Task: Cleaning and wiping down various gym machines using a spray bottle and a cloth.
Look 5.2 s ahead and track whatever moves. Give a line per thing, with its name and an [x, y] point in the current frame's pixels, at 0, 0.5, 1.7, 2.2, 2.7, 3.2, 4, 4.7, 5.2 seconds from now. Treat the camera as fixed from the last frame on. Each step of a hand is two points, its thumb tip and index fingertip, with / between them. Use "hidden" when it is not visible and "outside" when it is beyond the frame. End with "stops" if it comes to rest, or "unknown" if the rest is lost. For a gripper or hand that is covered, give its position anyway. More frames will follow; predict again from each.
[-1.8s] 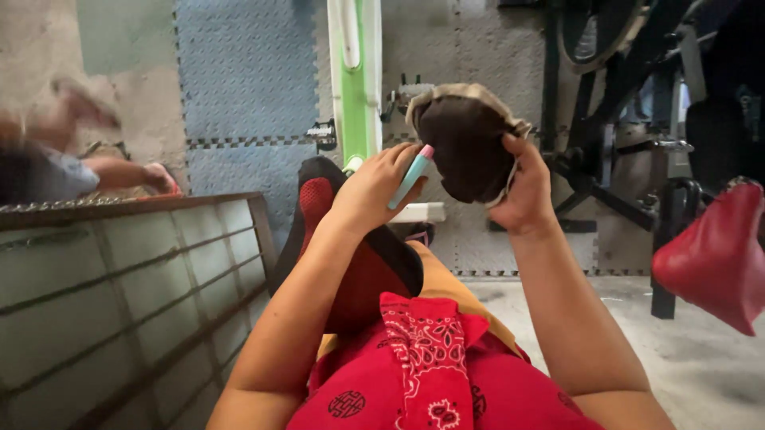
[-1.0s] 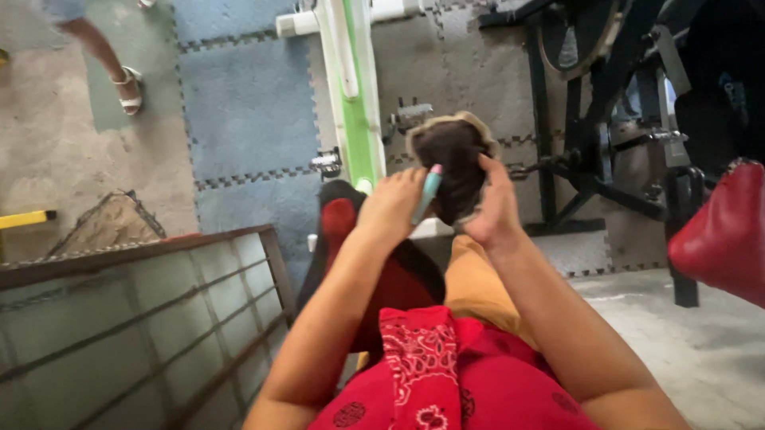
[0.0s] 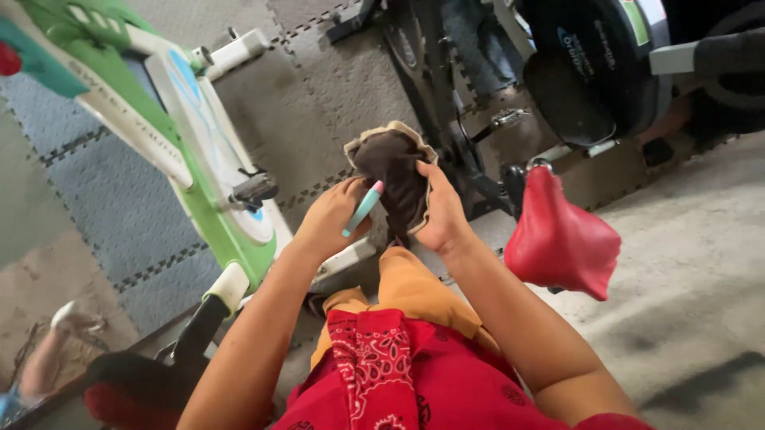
white spray bottle with blue and pink nozzle: [362, 210] [374, 235] [133, 255] [170, 231] [158, 245] [136, 251] [152, 230] [210, 230] [169, 231]
dark brown cloth with beige edge: [393, 176] [405, 201] [179, 194] [172, 187] [166, 192] [198, 245] [223, 224] [193, 201] [219, 125]
left hand: [368, 225]/[364, 181] [379, 241]/[374, 220] [153, 263]/[116, 231] [184, 243]/[155, 231] [168, 248]/[142, 258] [141, 248]/[114, 258] [156, 245]/[124, 228] [206, 239]/[195, 232] [167, 229]/[154, 218]
right hand: [419, 165]/[393, 159] [428, 184]/[400, 182] [173, 165]/[158, 184] [160, 161]/[155, 181] [158, 183]/[163, 189] [218, 255]/[201, 256] [242, 227]/[244, 225] [197, 186]/[190, 196] [222, 117]/[225, 120]

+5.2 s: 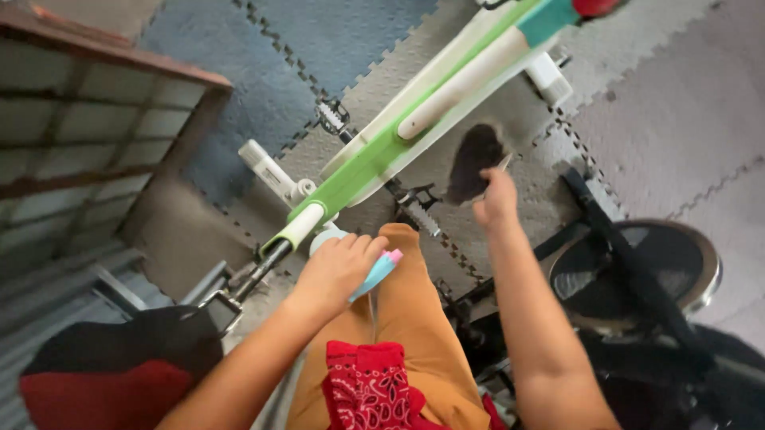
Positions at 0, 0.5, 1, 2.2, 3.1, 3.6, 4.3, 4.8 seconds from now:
white spray bottle with blue and pink nozzle: [372, 275] [363, 235] [354, 234] [368, 206] [350, 236] [331, 261] [330, 261] [328, 287]
dark brown cloth with beige edge: [476, 162] [472, 116] [396, 172] [422, 162] [405, 176] [391, 191] [370, 206] [333, 218]
left hand: [372, 267]/[381, 244] [371, 237]/[366, 205] [360, 229]/[350, 202] [374, 205]/[369, 176] [357, 235]/[353, 210] [341, 257]/[335, 233] [338, 254]/[329, 231] [338, 279]/[324, 257]
right hand: [487, 170]/[483, 169] [454, 123]/[466, 101] [377, 197]/[388, 183] [432, 135]/[415, 130] [416, 153]/[402, 152] [378, 190]/[367, 189] [377, 194]/[365, 187] [356, 209]/[342, 211]

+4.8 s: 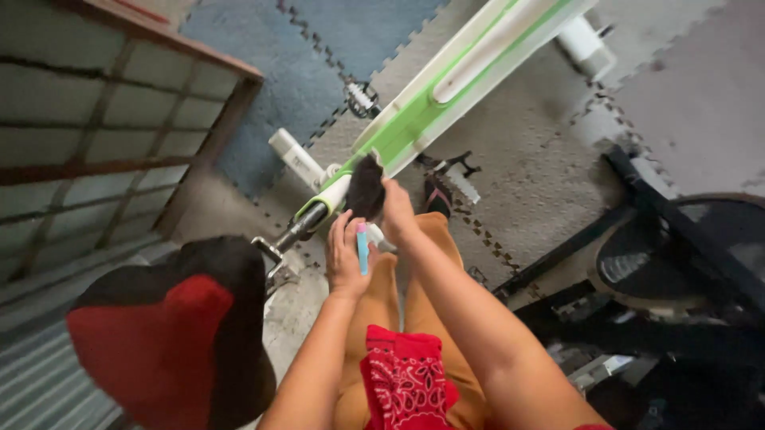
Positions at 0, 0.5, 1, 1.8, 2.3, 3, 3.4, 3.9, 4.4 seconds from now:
white spray bottle with blue and pink nozzle: [363, 251] [421, 299] [535, 402] outside outside outside outside outside outside
dark brown cloth with beige edge: [366, 188] [480, 277] [592, 369] outside outside outside outside outside outside
left hand: [373, 243]/[359, 220] [434, 300]/[431, 268] [531, 414]/[580, 397] outside outside outside outside outside outside
right hand: [389, 177]/[375, 180] [522, 296]/[506, 272] [593, 405]/[583, 363] outside outside outside outside outside outside

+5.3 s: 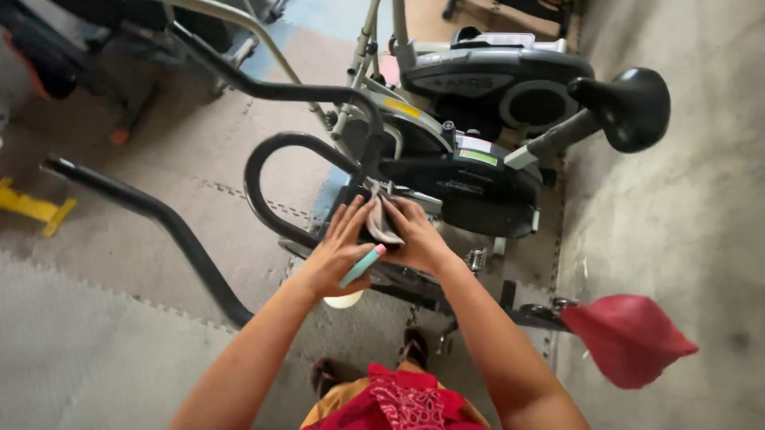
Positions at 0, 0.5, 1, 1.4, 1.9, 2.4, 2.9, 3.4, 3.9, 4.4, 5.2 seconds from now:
dark brown cloth with beige edge: [382, 220] [426, 300] [399, 269] [412, 243] [391, 249] [379, 252] [376, 249] [398, 266] [406, 287] [399, 284] [484, 306]
left hand: [367, 280]/[381, 254] [364, 274]/[377, 243] [364, 275]/[374, 249] [369, 276]/[374, 247] [375, 268]/[373, 248] [372, 261]/[373, 248] [376, 270]/[372, 251] [368, 278]/[370, 252] stops
right hand: [379, 254]/[385, 198] [427, 300]/[423, 289] [417, 260]/[403, 257] [365, 242]/[366, 229] [386, 242]/[381, 241] [386, 246]/[375, 255] [381, 250]/[372, 261] [395, 265]/[390, 267] [418, 290]/[413, 278] [408, 274]/[401, 269] [500, 320]/[497, 300]

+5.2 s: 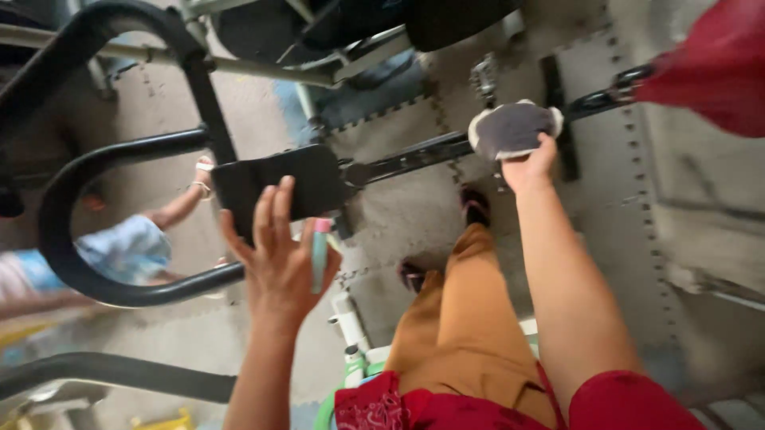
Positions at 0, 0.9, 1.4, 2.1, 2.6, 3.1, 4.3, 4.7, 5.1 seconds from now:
white spray bottle with blue and pink nozzle: [319, 257] [485, 304] [583, 225] [689, 128] [693, 128] [682, 128] [653, 135] [686, 124] [690, 126]
dark brown cloth with beige edge: [514, 130] [529, 296] [712, 155] outside outside outside outside outside outside
left hand: [328, 245]/[314, 228] [487, 311]/[505, 275] [582, 236]/[607, 190] [679, 139]/[728, 54] [686, 134]/[722, 55] [676, 133]/[723, 56] [641, 143]/[695, 73] [686, 128]/[730, 62] [700, 126]/[745, 48]
right hand: [543, 133]/[527, 112] [560, 310]/[522, 281] [724, 173]/[709, 140] outside [758, 36]/outside outside [717, 82]/[738, 38] outside outside

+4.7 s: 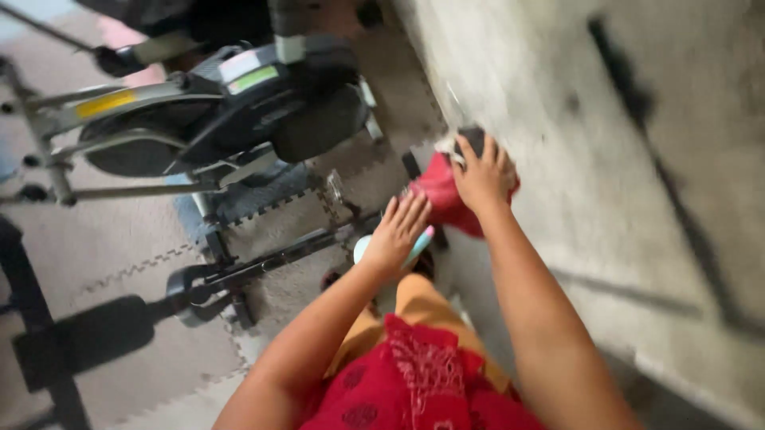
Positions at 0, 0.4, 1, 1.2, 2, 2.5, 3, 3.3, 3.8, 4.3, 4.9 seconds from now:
white spray bottle with blue and pink nozzle: [416, 247] [415, 250] [375, 295] [356, 320] [316, 328] [290, 305] [298, 297] [299, 303] [310, 292] [316, 309] [302, 315]
dark brown cloth with beige edge: [464, 145] [472, 124] [352, 256] [335, 275] [345, 257] [258, 255] [266, 218] [277, 249] [355, 227] [337, 240] [346, 243]
left hand: [418, 249]/[430, 208] [425, 247]/[428, 204] [387, 294]/[364, 270] [357, 317]/[344, 293] [322, 327]/[310, 307] [296, 296]/[285, 286] [302, 288]/[294, 279] [303, 297]/[295, 288] [316, 289]/[309, 275] [319, 307]/[313, 292] [307, 311]/[300, 299]
right hand: [452, 164]/[457, 140] [467, 126]/[468, 122] [358, 277]/[355, 248] [343, 299]/[338, 271] [343, 263]/[338, 257] [266, 261]/[265, 258] [271, 228]/[274, 225] [298, 252]/[283, 250] [371, 248]/[355, 235] [338, 247]/[339, 255] [356, 222]/[338, 218]

